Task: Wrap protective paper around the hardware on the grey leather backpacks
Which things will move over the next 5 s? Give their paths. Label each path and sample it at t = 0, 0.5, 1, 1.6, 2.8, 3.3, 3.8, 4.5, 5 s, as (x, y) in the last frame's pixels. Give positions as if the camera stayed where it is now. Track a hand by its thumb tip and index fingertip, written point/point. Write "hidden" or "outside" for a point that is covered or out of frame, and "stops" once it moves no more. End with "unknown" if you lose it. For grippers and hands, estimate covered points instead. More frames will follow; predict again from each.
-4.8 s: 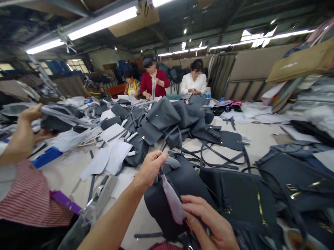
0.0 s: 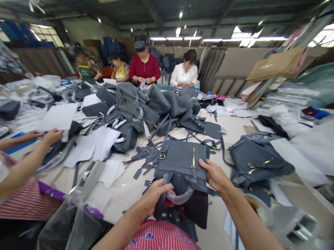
grey leather backpack: (182, 167) (173, 177) (176, 175) (180, 177) (179, 182) stops
left hand: (171, 184)/(170, 188) (165, 188)/(166, 193) (169, 168)/(172, 174) (174, 157)/(174, 156) (176, 219)/(177, 220) (167, 211)/(174, 206) (173, 214)/(169, 215) (170, 209)/(174, 209) (172, 216)/(167, 217)
right hand: (196, 161)/(197, 160) (192, 201)/(197, 212) (189, 207)/(193, 218) (192, 186)/(189, 184) (191, 201)/(185, 200) (187, 204)/(182, 202) (186, 205)/(180, 202) stops

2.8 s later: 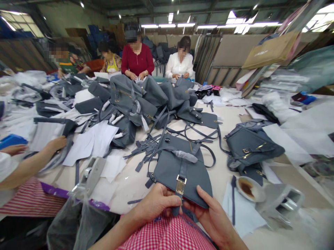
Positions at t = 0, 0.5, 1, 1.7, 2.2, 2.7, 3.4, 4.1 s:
grey leather backpack: (182, 170) (181, 171) (181, 171) (182, 170) (181, 170) (182, 170) (185, 168) (180, 157)
left hand: (181, 204)/(182, 205) (173, 197)/(179, 192) (178, 199)/(174, 200) (176, 196)/(179, 195) (178, 201)/(172, 203) (182, 196)/(180, 198) (126, 178)/(133, 161) (173, 143)/(174, 145)
right hand: (194, 186)/(188, 186) (191, 189)/(186, 188) (190, 191)/(184, 188) (191, 190)/(185, 187) (189, 191)/(185, 190) (190, 193)/(185, 186) (197, 187)/(195, 185) (192, 182)/(189, 183)

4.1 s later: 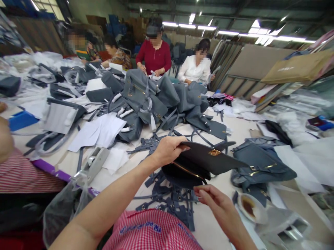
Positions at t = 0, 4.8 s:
left hand: (187, 147)/(187, 150) (178, 212)/(184, 194)

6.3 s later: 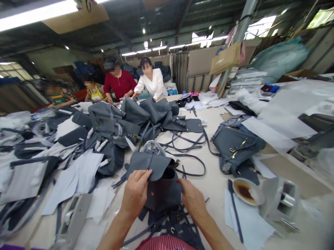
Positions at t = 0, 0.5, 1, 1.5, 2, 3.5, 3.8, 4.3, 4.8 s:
grey leather backpack: (156, 179) (153, 182) (145, 188) (141, 192) (143, 188) (143, 192) stops
left hand: (144, 180)/(153, 171) (146, 193)/(154, 186) (160, 196)/(165, 198) (165, 189)/(159, 197) (156, 186)/(161, 191) (159, 220)/(152, 224) (162, 214)/(152, 226) (162, 215)/(165, 232) (161, 219)/(166, 234)
right hand: (182, 186)/(176, 184) (175, 171)/(173, 168) (166, 186)/(168, 180) (162, 190)/(168, 189) (164, 193)/(166, 193) (159, 202)/(166, 219) (158, 206)/(165, 222) (157, 207)/(165, 225) (156, 209)/(165, 226)

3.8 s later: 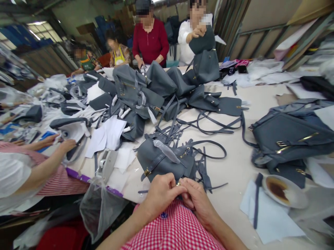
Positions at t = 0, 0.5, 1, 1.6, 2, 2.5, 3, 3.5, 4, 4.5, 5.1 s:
grey leather backpack: (164, 163) (165, 162) (165, 162) (165, 162) (166, 162) (165, 162) (164, 162) (164, 165) (167, 167) (170, 165) (167, 157)
grey leather strap tag: hidden hidden hidden hidden hidden hidden hidden hidden hidden (205, 175) (195, 161)
left hand: (183, 185)/(173, 192) (183, 186)/(183, 199) (182, 189)/(185, 202) (182, 190)/(177, 196) (179, 191)/(177, 196) (179, 189)/(178, 200) (177, 189)/(176, 198) (131, 182)/(133, 182) (146, 166)/(147, 150) (167, 145)/(164, 147) (167, 144)/(165, 145)
right hand: (180, 178)/(185, 192) (180, 179)/(185, 195) (178, 180)/(185, 196) (180, 180)/(186, 195) (181, 180)/(186, 193) (179, 180)/(185, 195) (178, 181)/(186, 195) (184, 176)/(190, 189) (185, 179)/(192, 187) (211, 175)/(210, 184) (197, 162)/(195, 164)

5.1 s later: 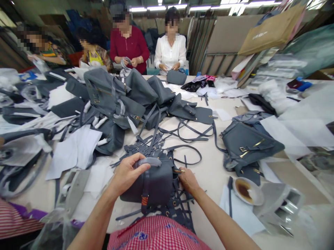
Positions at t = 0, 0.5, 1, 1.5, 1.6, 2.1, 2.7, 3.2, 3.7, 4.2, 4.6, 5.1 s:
grey leather backpack: (149, 181) (145, 184) (141, 193) (141, 192) (142, 193) (140, 195) (139, 191) (141, 190) (141, 188) stops
grey leather strap tag: (177, 173) (192, 178) (170, 191) (155, 187) (153, 189) (153, 187) (145, 190) (143, 194) (143, 201) (146, 203) (152, 202) (146, 200)
left hand: (148, 164)/(146, 165) (147, 167)/(147, 167) (146, 172)/(149, 173) (152, 187)/(147, 163) (148, 186)/(151, 164) (148, 189)/(152, 169) (142, 175)/(146, 175) (136, 201)/(142, 196) (140, 203)/(140, 198) (148, 209)/(147, 202) (146, 202)/(150, 205) (142, 202)/(141, 207)
right hand: (180, 174)/(177, 176) (203, 189)/(201, 189) (186, 211)/(186, 218) (163, 210)/(151, 195) (158, 212)/(146, 197) (156, 184)/(156, 178) (137, 183)/(139, 179) (140, 203)/(142, 205) (142, 202)/(145, 187) (143, 205)/(144, 190) (150, 199)/(153, 190) (155, 202)/(156, 191)

